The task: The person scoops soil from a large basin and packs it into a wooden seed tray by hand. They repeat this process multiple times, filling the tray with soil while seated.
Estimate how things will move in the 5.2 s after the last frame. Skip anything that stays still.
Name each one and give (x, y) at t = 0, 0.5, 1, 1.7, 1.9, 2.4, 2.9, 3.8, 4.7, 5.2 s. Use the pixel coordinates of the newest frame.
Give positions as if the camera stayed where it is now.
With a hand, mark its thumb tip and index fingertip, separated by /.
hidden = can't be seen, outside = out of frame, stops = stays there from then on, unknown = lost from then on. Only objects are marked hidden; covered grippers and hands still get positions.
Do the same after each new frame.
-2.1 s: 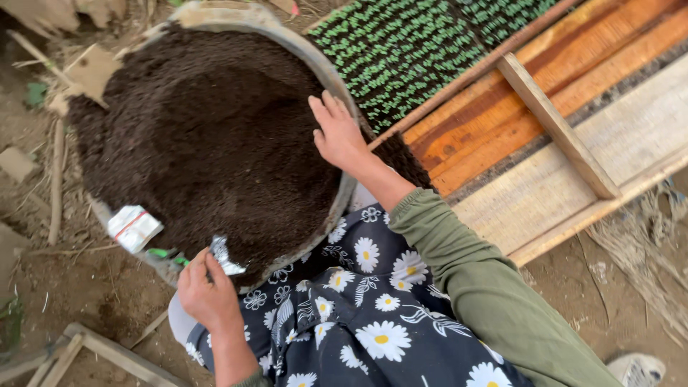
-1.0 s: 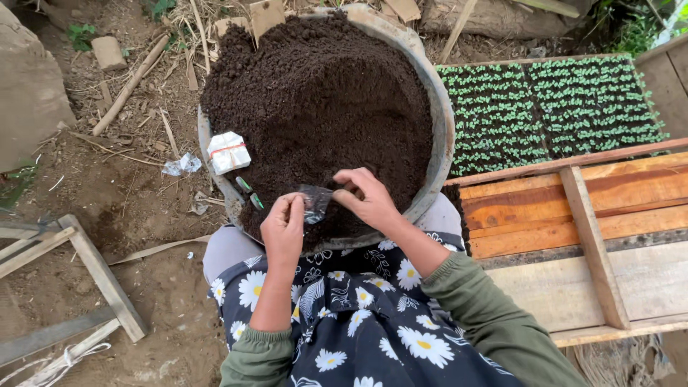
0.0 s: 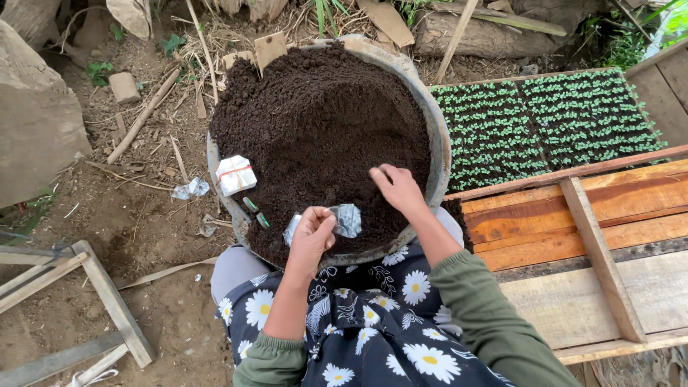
small clear plastic seedling bag: (345, 220) (338, 204) (350, 216) (332, 217) (332, 216) (338, 223) (398, 204) (494, 275) hidden hidden
left hand: (332, 217)/(330, 216) (347, 212)/(344, 211) (361, 214)/(357, 210) (321, 201)/(332, 206) (322, 198)/(329, 206) (327, 200)/(346, 211) (335, 212)/(345, 208) (292, 218)/(283, 210) (281, 222)/(280, 221) (277, 231)/(275, 227)
right hand: (372, 171)/(379, 170) (353, 159)/(346, 167) (357, 201)/(352, 195) (354, 215)/(349, 196) (350, 209)/(341, 192) (340, 239)/(328, 205) (393, 217)/(389, 196) (491, 277)/(496, 270) (481, 243)/(490, 232) (420, 171)/(425, 151)

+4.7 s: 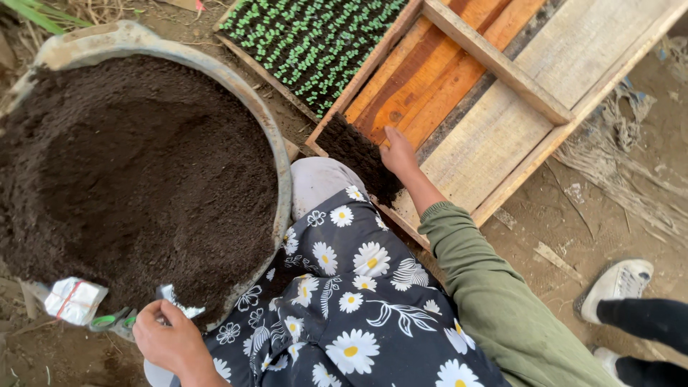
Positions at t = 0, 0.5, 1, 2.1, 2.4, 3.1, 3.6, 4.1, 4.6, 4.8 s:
small clear plastic seedling bag: (174, 300) (169, 305) (156, 318) (182, 275) (178, 280) (195, 266) (170, 269) (168, 269) (174, 275) (173, 274)
left hand: (160, 305)/(161, 303) (164, 315)/(159, 315) (145, 324)/(141, 317) (172, 275)/(193, 283) (162, 282)/(181, 275) (179, 271)/(178, 269) (184, 271)/(184, 271) (146, 273)/(142, 260) (141, 276)/(169, 263) (141, 274)/(168, 267)
right hand: (383, 146)/(386, 126) (245, 152)/(233, 125) (224, 246)/(175, 235) (169, 261)/(175, 262) (168, 267)/(175, 273) (181, 223)/(195, 185) (119, 230)/(130, 236) (162, 261)/(154, 260) (208, 247)/(191, 231) (152, 281)/(131, 269)

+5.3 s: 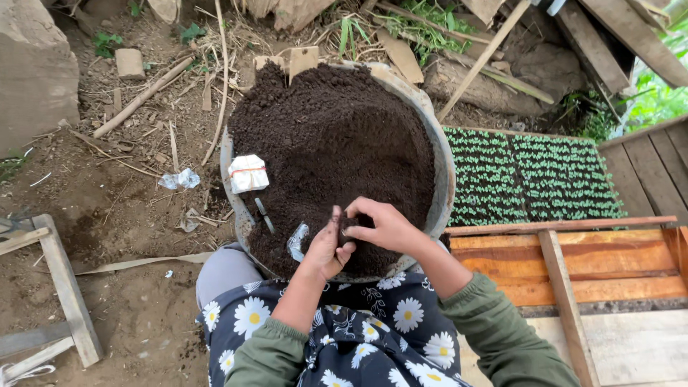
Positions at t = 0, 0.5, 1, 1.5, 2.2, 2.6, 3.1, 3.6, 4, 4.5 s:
small clear plastic seedling bag: (345, 228) (395, 240) (502, 279) (440, 330) (421, 328) hidden hidden hidden hidden hidden
small clear plastic seedling bag: hidden hidden hidden (289, 224) (301, 226) (301, 229) (311, 229) (302, 224) (327, 237) (335, 232)
left hand: (338, 207)/(347, 219) (349, 221)/(363, 229) (302, 224)/(299, 213) (290, 227)/(286, 223) (306, 226)/(297, 226) (301, 226)/(295, 223) (307, 226)/(307, 221) (298, 218)/(300, 215) (326, 232)/(323, 225) (328, 223)/(335, 220)
right hand: (348, 228)/(345, 215) (390, 254)/(384, 233) (499, 284)/(499, 271) (437, 333)/(442, 326) (419, 333)/(426, 323) (466, 312)/(469, 300) (433, 217)/(438, 202) (352, 209)/(351, 174) (331, 227)/(331, 227) (341, 230)/(337, 231)

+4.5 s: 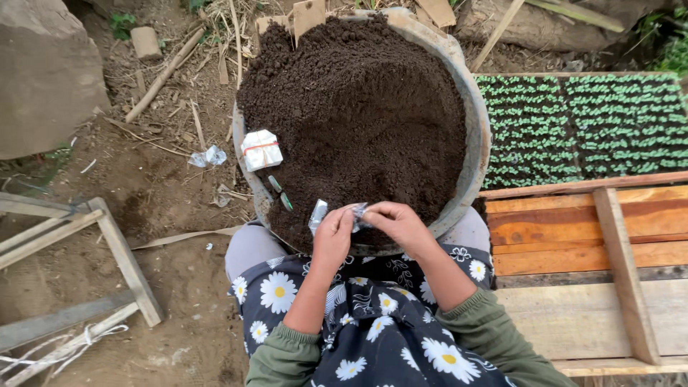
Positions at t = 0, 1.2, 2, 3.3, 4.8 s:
small clear plastic seedling bag: (358, 216) (367, 198) (361, 208) (444, 208) hidden
left hand: (350, 208)/(358, 203) (375, 207)/(371, 205) (348, 188)/(366, 193) (360, 201)/(369, 200) (309, 198)/(304, 202)
right hand: (364, 214)/(360, 216) (366, 163)/(363, 165) (381, 213)/(379, 188) (439, 220)/(434, 197) (464, 303)/(468, 288)

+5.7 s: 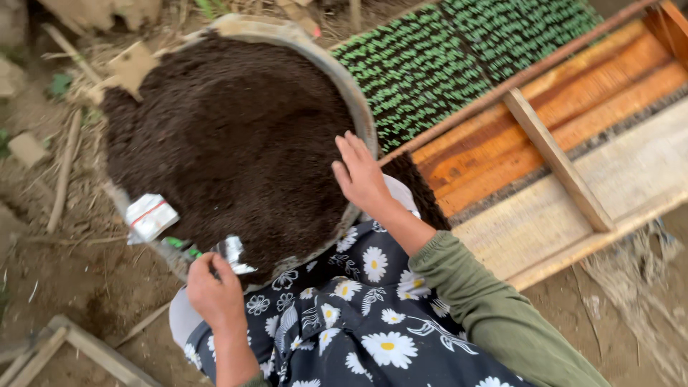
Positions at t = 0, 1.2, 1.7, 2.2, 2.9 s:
small clear plastic seedling bag: (231, 254) (265, 242) (272, 240) (272, 227) (264, 221)
left hand: (215, 257)/(214, 255) (251, 237)/(253, 235) (253, 226)/(275, 221) (260, 229)/(259, 227) (274, 225)/(271, 220)
right hand: (336, 163)/(337, 138) (262, 231)/(259, 225) (273, 227)/(267, 228) (269, 202)/(284, 170) (235, 199)/(231, 197)

